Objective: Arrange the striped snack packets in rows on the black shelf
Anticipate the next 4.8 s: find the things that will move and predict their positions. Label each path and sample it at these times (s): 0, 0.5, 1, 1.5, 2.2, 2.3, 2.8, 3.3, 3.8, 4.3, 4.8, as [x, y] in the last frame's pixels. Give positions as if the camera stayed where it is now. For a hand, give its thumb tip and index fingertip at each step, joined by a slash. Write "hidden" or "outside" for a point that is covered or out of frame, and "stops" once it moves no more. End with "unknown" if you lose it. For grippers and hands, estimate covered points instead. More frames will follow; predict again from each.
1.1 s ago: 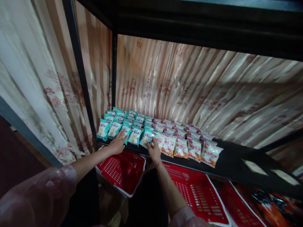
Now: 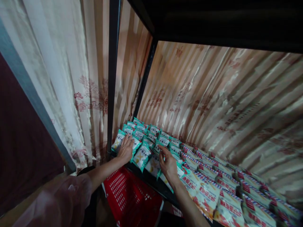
left hand: [130, 147]/[134, 141] [128, 141]/[133, 135] [131, 137]/[134, 135] [133, 135]/[135, 133] [139, 135]/[140, 133] [140, 136]/[141, 133] [140, 137]/[141, 134] [139, 137]/[140, 136] [139, 139]/[142, 138] [140, 139]/[139, 142] [139, 138]/[139, 142]
right hand: [161, 153]/[157, 146] [140, 131]/[136, 130] [134, 128]/[132, 128] [140, 124]/[138, 124] [146, 126]/[146, 124] [146, 126]/[145, 125] [147, 127]/[146, 126] [144, 131]/[143, 132] [149, 135]/[147, 134] [153, 139]/[151, 140] [152, 140]/[150, 140]

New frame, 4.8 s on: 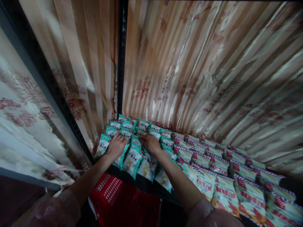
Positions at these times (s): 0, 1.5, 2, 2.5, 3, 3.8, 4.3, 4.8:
left hand: [125, 142]/[126, 145] [135, 153]/[138, 147] [134, 152]/[138, 147] [138, 137]/[141, 138] [145, 133]/[147, 135] [145, 130]/[145, 132] stops
right hand: [142, 140]/[139, 140] [144, 143]/[142, 142] [143, 140]/[141, 141] [143, 138]/[141, 139] [151, 136]/[147, 135] [154, 128]/[151, 127] [146, 126]/[145, 123] [146, 124]/[144, 123]

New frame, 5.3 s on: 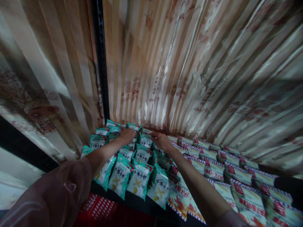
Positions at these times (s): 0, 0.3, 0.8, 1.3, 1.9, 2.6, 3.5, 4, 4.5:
left hand: [131, 136]/[133, 138] [138, 135]/[142, 134] [139, 137]/[143, 138] [143, 139]/[145, 137] [142, 139]/[144, 138] [142, 139]/[143, 138] [144, 144]/[142, 147] [138, 145]/[138, 149] unknown
right hand: [152, 137]/[149, 134] [152, 137]/[151, 133] [150, 139]/[147, 136] [154, 134]/[152, 133] [151, 132]/[149, 130] [152, 130]/[151, 134] [159, 148]/[155, 144] [157, 167]/[151, 160] [139, 199]/[137, 184]

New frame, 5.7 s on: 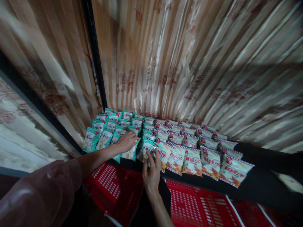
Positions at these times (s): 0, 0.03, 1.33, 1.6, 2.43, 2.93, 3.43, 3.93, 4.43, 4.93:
left hand: [135, 143]/[137, 142] [135, 143]/[137, 142] [142, 150]/[147, 146] [143, 149]/[147, 146] [146, 143]/[150, 139] [147, 143]/[149, 138] [147, 143]/[149, 139] [147, 143]/[149, 139] [148, 143]/[149, 139] [154, 135]/[152, 137]
right hand: [146, 161]/[146, 152] [147, 161]/[147, 152] [155, 136]/[151, 133] [151, 133]/[149, 133] [148, 130]/[145, 131] [152, 126]/[149, 124] [150, 125]/[149, 124] [149, 122]/[149, 124] stops

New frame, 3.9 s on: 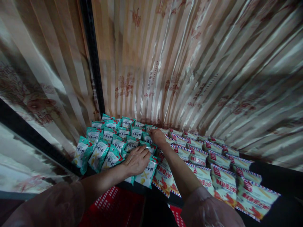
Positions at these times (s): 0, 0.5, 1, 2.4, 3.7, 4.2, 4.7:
left hand: [149, 160]/[150, 154] [150, 160]/[151, 154] [157, 150]/[154, 151] [157, 148]/[151, 148] stops
right hand: [150, 132]/[150, 134] [149, 132]/[149, 134] [150, 133]/[149, 134] [152, 130]/[153, 129] [149, 130]/[152, 128] [161, 127]/[162, 129] [162, 132]/[160, 132]

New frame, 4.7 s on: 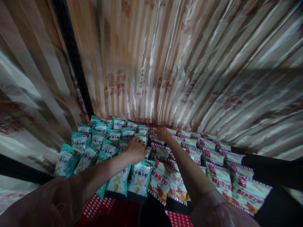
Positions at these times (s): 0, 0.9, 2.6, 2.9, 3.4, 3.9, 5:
left hand: [149, 150]/[144, 151] [149, 150]/[144, 152] [150, 150]/[145, 151] [150, 150]/[145, 151] [150, 151]/[145, 152] [150, 151]/[145, 152] [165, 169]/[165, 167]
right hand: [155, 132]/[154, 132] [156, 133]/[156, 131] [161, 139]/[159, 143] [173, 139]/[169, 140] [172, 154]/[171, 151] [166, 152]/[164, 146] [165, 149]/[162, 151]

